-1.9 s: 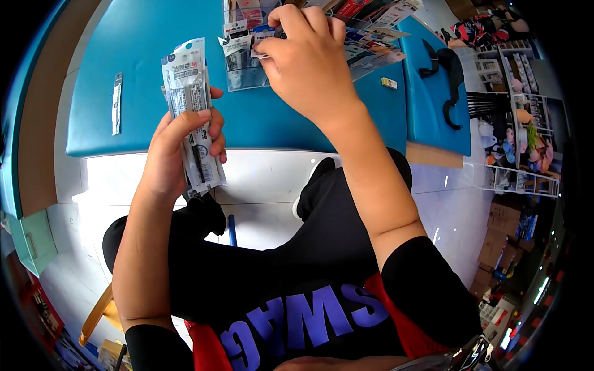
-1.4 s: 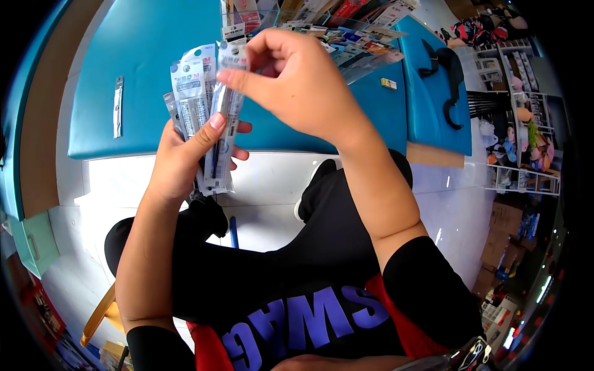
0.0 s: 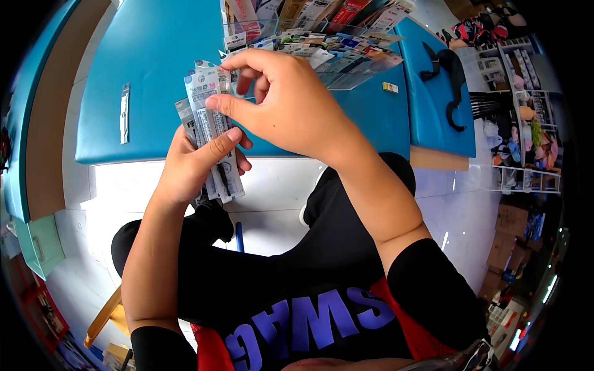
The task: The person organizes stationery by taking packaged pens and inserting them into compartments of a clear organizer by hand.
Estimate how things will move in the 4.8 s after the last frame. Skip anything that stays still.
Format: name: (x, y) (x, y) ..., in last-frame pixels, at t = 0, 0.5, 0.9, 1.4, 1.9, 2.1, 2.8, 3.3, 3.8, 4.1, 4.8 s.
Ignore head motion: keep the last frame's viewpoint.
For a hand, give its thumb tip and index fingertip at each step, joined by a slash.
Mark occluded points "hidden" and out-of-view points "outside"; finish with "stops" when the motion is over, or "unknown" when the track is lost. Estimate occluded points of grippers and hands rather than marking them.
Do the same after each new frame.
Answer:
bundle of packaged pen refills: (208, 132) (199, 125) (194, 127) (196, 126) (183, 117) (191, 118) (199, 121) (192, 125) (197, 129) (197, 132) (208, 128)
clear grey refill packet: hidden hidden (220, 117) (223, 117) (266, 47) (270, 39) (246, 65) hidden hidden hidden hidden
clear grey refill packet: hidden hidden hidden hidden hidden hidden (211, 115) (246, 76) (256, 45) (259, 53) (262, 70)
left hand: (237, 127)/(237, 120) (234, 121)/(229, 118) (232, 120)/(226, 116) (219, 106)/(220, 112) (191, 94)/(200, 100) (200, 95)/(210, 102) (215, 100)/(220, 107) (208, 101)/(219, 112) (202, 104)/(219, 107) (203, 104)/(219, 109) (223, 105)/(232, 110)
right hand: (217, 102)/(228, 68) (214, 100)/(220, 96) (215, 97)/(224, 99) (222, 94)/(237, 103) (273, 1)/outside outside (250, 73)/(248, 62) (259, 30)/(263, 37) (258, 51)/(269, 43) (265, 54)/(277, 52) (259, 73)/(268, 75)

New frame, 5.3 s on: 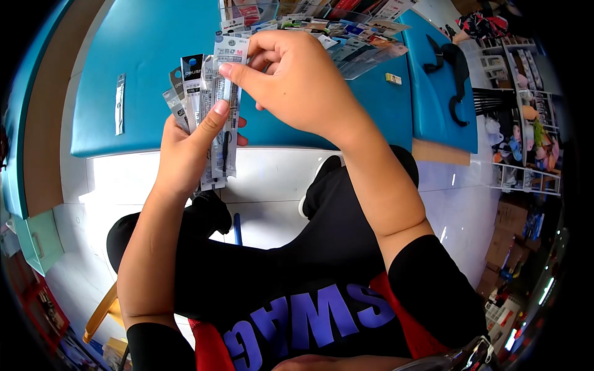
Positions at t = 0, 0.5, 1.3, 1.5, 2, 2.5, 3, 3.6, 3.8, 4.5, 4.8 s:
bundle of packaged pen refills: (197, 116) (184, 115) (192, 117) (193, 118) (200, 120) (205, 122) (193, 123) (186, 119) (186, 117) stops
clear grey refill packet: (226, 104) (242, 47) (266, 39) (264, 42) (269, 57) hidden hidden hidden hidden hidden hidden
clear grey refill packet: hidden (190, 111) (198, 117) (200, 118) (208, 120) (212, 123) (252, 51) (257, 41) (252, 39) (241, 45) (246, 44)
left hand: (226, 99)/(231, 104) (197, 82)/(204, 92) (210, 91)/(214, 108) (211, 91)/(215, 109) (221, 93)/(222, 111) (228, 106)/(228, 115) (186, 92)/(209, 101) (178, 85)/(196, 92) (180, 85)/(198, 90) (176, 74)/(195, 86) (176, 73)/(197, 82)
right hand: (225, 73)/(243, 73) outside (257, 20)/(258, 8) (257, 22)/(260, 9) (263, 34)/(267, 26) (240, 74)/(258, 49) (282, 2)/(277, 1) (260, 19)/(265, 3) (253, 14)/outside (244, 47)/(251, 34) (255, 53)/(258, 50)

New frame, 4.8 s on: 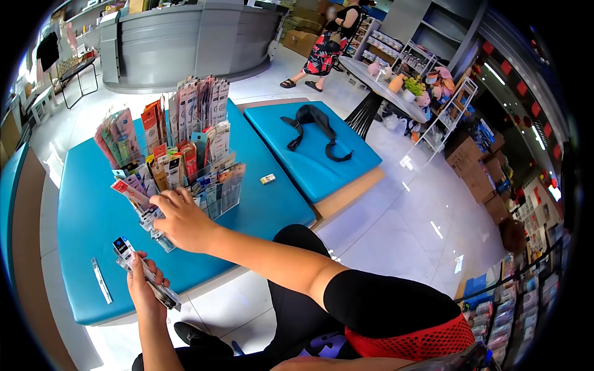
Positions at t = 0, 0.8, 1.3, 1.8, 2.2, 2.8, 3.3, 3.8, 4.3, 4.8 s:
bundle of packaged pen refills: (147, 273) (164, 267) (172, 258) (172, 253) (169, 247) (176, 251) (172, 258) (171, 263) (177, 281) (173, 286)
left hand: (131, 253)/(144, 255) (150, 252)/(161, 244) (152, 253)/(173, 246) (153, 254)/(170, 256) (146, 253)/(160, 247) (136, 254)/(149, 254) (155, 255)/(165, 257) (142, 261)/(153, 256) (165, 268)/(174, 271) (167, 269)/(179, 273)
right hand: (162, 228)/(163, 226) (167, 280)/(163, 272) (173, 265)/(174, 276) (175, 263)/(173, 272) (178, 257)/(178, 264) (184, 253)/(180, 260) (179, 266)/(174, 271) (182, 263)/(180, 264) (179, 291)/(180, 295) (173, 267)/(171, 268)

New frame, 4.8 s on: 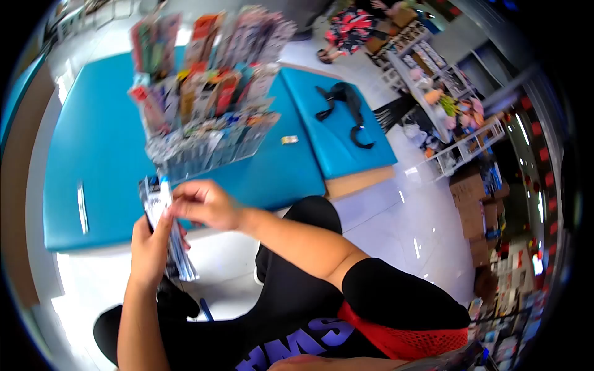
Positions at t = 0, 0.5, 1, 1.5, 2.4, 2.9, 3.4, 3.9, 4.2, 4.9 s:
bundle of packaged pen refills: (167, 227) (159, 222) (148, 220) (142, 214) stops
blue-topped white refill packet: hidden (169, 215) (167, 204) (168, 192) (176, 148) (181, 142) (171, 150) (170, 159) (172, 160) (177, 166)
left hand: (167, 205)/(177, 213) (162, 212)/(172, 211) (158, 215)/(162, 211) (148, 212)/(151, 207) (144, 207)/(148, 206) stops
right hand: (174, 205)/(170, 205) (169, 191)/(168, 195) (166, 186)/(168, 187) (169, 178)/(169, 173) (183, 144)/(181, 130) (176, 153)/(180, 149) (169, 159)/(175, 156) (166, 159)/(170, 153) (168, 162)/(171, 155) (173, 166)/(174, 160)

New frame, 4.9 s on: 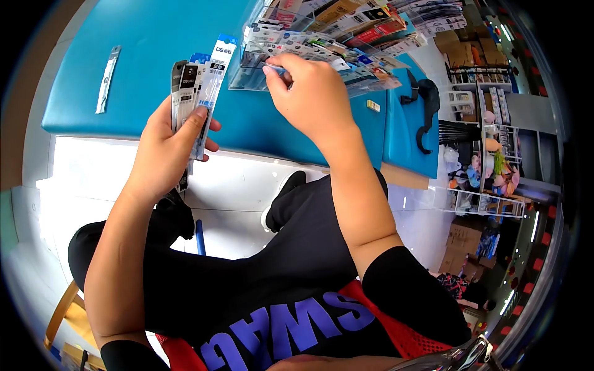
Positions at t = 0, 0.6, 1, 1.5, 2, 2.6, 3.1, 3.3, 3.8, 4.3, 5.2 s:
bundle of packaged pen refills: (193, 111) (246, 109) (286, 90) hidden hidden (239, 69) (191, 63) (188, 56) (193, 74) (228, 98) (206, 78)
blue-topped white refill packet: (273, 72) hidden hidden hidden hidden hidden hidden hidden (286, 52) hidden hidden
blue-topped white refill packet: (212, 96) (262, 98) hidden hidden hidden hidden (193, 45) (192, 34) (207, 53) (251, 81) (297, 43)
left hand: (204, 107)/(207, 106) (232, 111)/(231, 107) (303, 93)/(300, 87) (337, 103)/(334, 95) (320, 89)/(319, 80) (264, 64)/(268, 50) (204, 48)/(219, 28) (199, 42)/(213, 30) (210, 59)/(227, 51) (248, 91)/(254, 95) (223, 77)/(227, 82)
right hand: (270, 71)/(273, 63) (286, 124)/(286, 112) (287, 111)/(286, 113) (312, 108)/(314, 110) (272, 103)/(273, 96) (265, 113)/(264, 107) (243, 107)/(243, 74) (256, 100)/(270, 50) (262, 89)/(275, 40) (265, 87)/(269, 72) (301, 50)/(303, 51)

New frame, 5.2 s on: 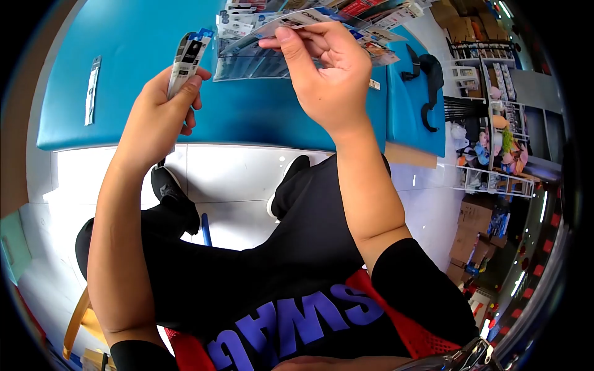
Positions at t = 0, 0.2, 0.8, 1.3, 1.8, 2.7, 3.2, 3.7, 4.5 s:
bundle of packaged pen refills: (184, 79) (182, 74) (185, 68) (187, 68) (186, 72) (204, 50) (195, 26) (181, 15) (163, 42)
blue-topped white refill packet: (274, 28) (261, 27) (240, 37) (259, 23) (255, 42) outside (260, 2) (246, 12) (250, 8)
left hand: (200, 75)/(207, 79) (198, 76)/(207, 78) (195, 76)/(207, 68) (196, 79)/(207, 66) (193, 84)/(204, 74) (232, 50)/(225, 17) (225, 31)/(223, 8) (219, 22)/(209, 1) (203, 40)/(194, 20)
right hand: (279, 35)/(283, 35) (263, 34)/(272, 35) (246, 41)/(249, 35) (271, 18)/(280, 20) (274, 32)/(285, 33) outside (276, 15)/(279, 12) (266, 28)/(267, 24) (263, 21)/(265, 17)

